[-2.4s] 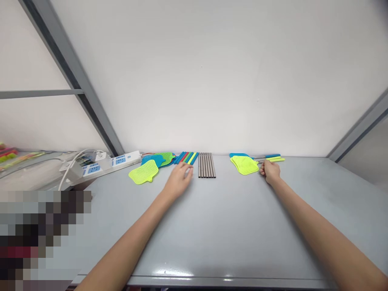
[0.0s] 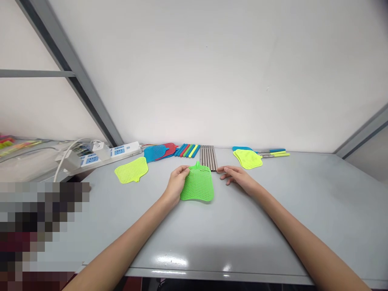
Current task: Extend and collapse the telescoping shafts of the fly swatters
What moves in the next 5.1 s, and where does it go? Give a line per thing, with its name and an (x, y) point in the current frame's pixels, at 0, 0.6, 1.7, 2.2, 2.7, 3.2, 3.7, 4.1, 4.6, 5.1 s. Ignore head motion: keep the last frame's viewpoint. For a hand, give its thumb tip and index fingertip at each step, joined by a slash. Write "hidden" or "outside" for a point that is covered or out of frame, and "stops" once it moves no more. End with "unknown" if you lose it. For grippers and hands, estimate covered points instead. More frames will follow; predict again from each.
metal telescoping shaft: (215, 158) (215, 158) (226, 156) (226, 157) (230, 164) (231, 167) (236, 171) (237, 172) (238, 171) (238, 161)
right hand: (225, 169)/(218, 170) (228, 166)/(223, 158) (240, 162)/(240, 156) (240, 162)/(237, 162) (250, 160)/(246, 167) (243, 164)/(241, 175) (249, 163)/(246, 172) (240, 171)/(242, 173) (240, 174)/(240, 175) (242, 167)/(242, 167)

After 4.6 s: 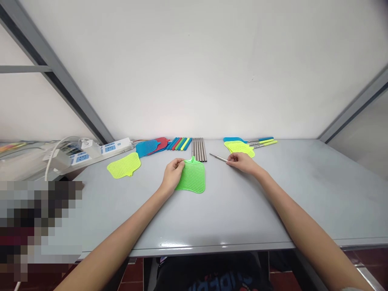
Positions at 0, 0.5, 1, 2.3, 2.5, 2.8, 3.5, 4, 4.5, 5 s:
green fly swatter head: (192, 176) (192, 177) (193, 178) (195, 186) (195, 186) (195, 189) (190, 195) stops
metal telescoping shaft: (227, 161) (227, 152) (240, 145) (223, 152) (224, 152) (223, 154) (220, 157) (220, 157) (221, 159) (221, 160)
left hand: (185, 162)/(188, 163) (185, 162)/(188, 163) (186, 163)/(189, 163) (193, 166)/(195, 169) (192, 166)/(195, 170) (193, 167)/(194, 173) (193, 169)/(191, 177) stops
right hand: (229, 163)/(229, 164) (231, 156)/(231, 157) (241, 147)/(236, 139) (227, 147)/(220, 152) (227, 147)/(220, 152) (226, 149)/(220, 155) (222, 153)/(216, 158) (220, 155)/(214, 160) (217, 156)/(222, 165) (217, 157)/(223, 165)

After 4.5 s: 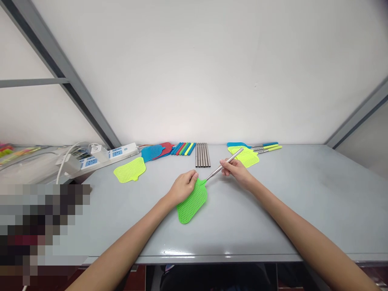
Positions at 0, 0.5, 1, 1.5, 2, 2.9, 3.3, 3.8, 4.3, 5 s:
green fly swatter head: (193, 201) (193, 201) (197, 192) (193, 175) (192, 177) (195, 175) (198, 177) stops
metal telescoping shaft: (225, 164) (225, 165) (228, 164) (232, 158) (233, 162) (236, 166) stops
left hand: (198, 175)/(195, 183) (199, 174)/(195, 183) (193, 169)/(194, 172) (189, 161)/(195, 161) (189, 162)/(195, 162) (192, 167)/(207, 166) (199, 172)/(209, 169) (199, 172)/(209, 173) (197, 172)/(209, 172) (198, 173)/(211, 175)
right hand: (222, 161)/(226, 170) (221, 162)/(227, 171) (227, 158)/(227, 165) (233, 154)/(228, 158) (241, 153)/(241, 152) (245, 160)/(249, 157) (248, 159)/(254, 159) (249, 159)/(255, 162) stops

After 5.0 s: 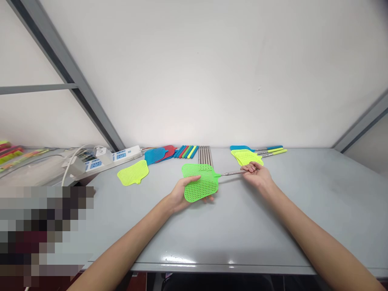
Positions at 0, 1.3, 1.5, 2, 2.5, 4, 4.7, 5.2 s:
green fly swatter head: (201, 183) (199, 183) (198, 184) (198, 184) (197, 184) (198, 187) stops
left hand: (201, 177)/(215, 178) (196, 170)/(207, 170) (194, 170)/(205, 170) (196, 171)/(204, 169) (197, 172)/(203, 170) (195, 172)/(208, 170) (197, 175)/(208, 174) (199, 177)/(209, 176)

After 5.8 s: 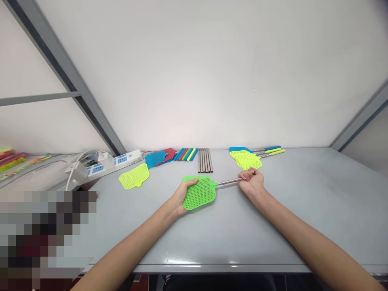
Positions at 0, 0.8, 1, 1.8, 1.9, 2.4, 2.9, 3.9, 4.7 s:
green fly swatter head: (199, 192) (199, 190) (197, 187) (177, 173) (170, 171) (161, 182) (167, 182) (169, 176) (168, 177)
metal telescoping shaft: (238, 179) (237, 178) (236, 177) (220, 174) (216, 172) (207, 178) (219, 182) (216, 187) (217, 186)
left hand: (200, 179)/(209, 179) (196, 175)/(204, 175) (185, 168)/(204, 173) (201, 175)/(203, 168) (193, 172)/(199, 168) (182, 172)/(188, 179) (196, 173)/(195, 190) (189, 172)/(189, 185) (193, 173)/(193, 184)
right hand: (250, 169)/(254, 174) (248, 168)/(254, 172) (248, 169)/(253, 173) (238, 168)/(239, 167) (233, 167)/(230, 164) (218, 175)/(208, 177) (216, 175)/(207, 192) (214, 181)/(206, 194) (217, 182)/(212, 193)

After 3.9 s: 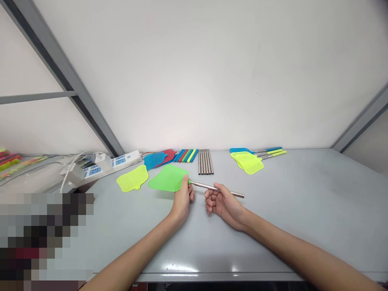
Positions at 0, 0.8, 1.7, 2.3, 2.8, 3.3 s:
green fly swatter head: (169, 179) (168, 179) (171, 181) (174, 179) (175, 182) (172, 188)
metal telescoping shaft: (218, 190) (219, 188) (222, 187) (227, 189) (228, 187) (226, 189)
left hand: (189, 174)/(189, 187) (193, 175)/(194, 187) (197, 175)/(194, 190) (203, 178)/(201, 193) (209, 191)/(212, 192) (190, 180)/(191, 168)
right hand: (215, 183)/(208, 197) (218, 184)/(213, 196) (219, 179)/(212, 194) (217, 180)/(211, 195) (220, 178)/(216, 194) (217, 182)/(212, 198)

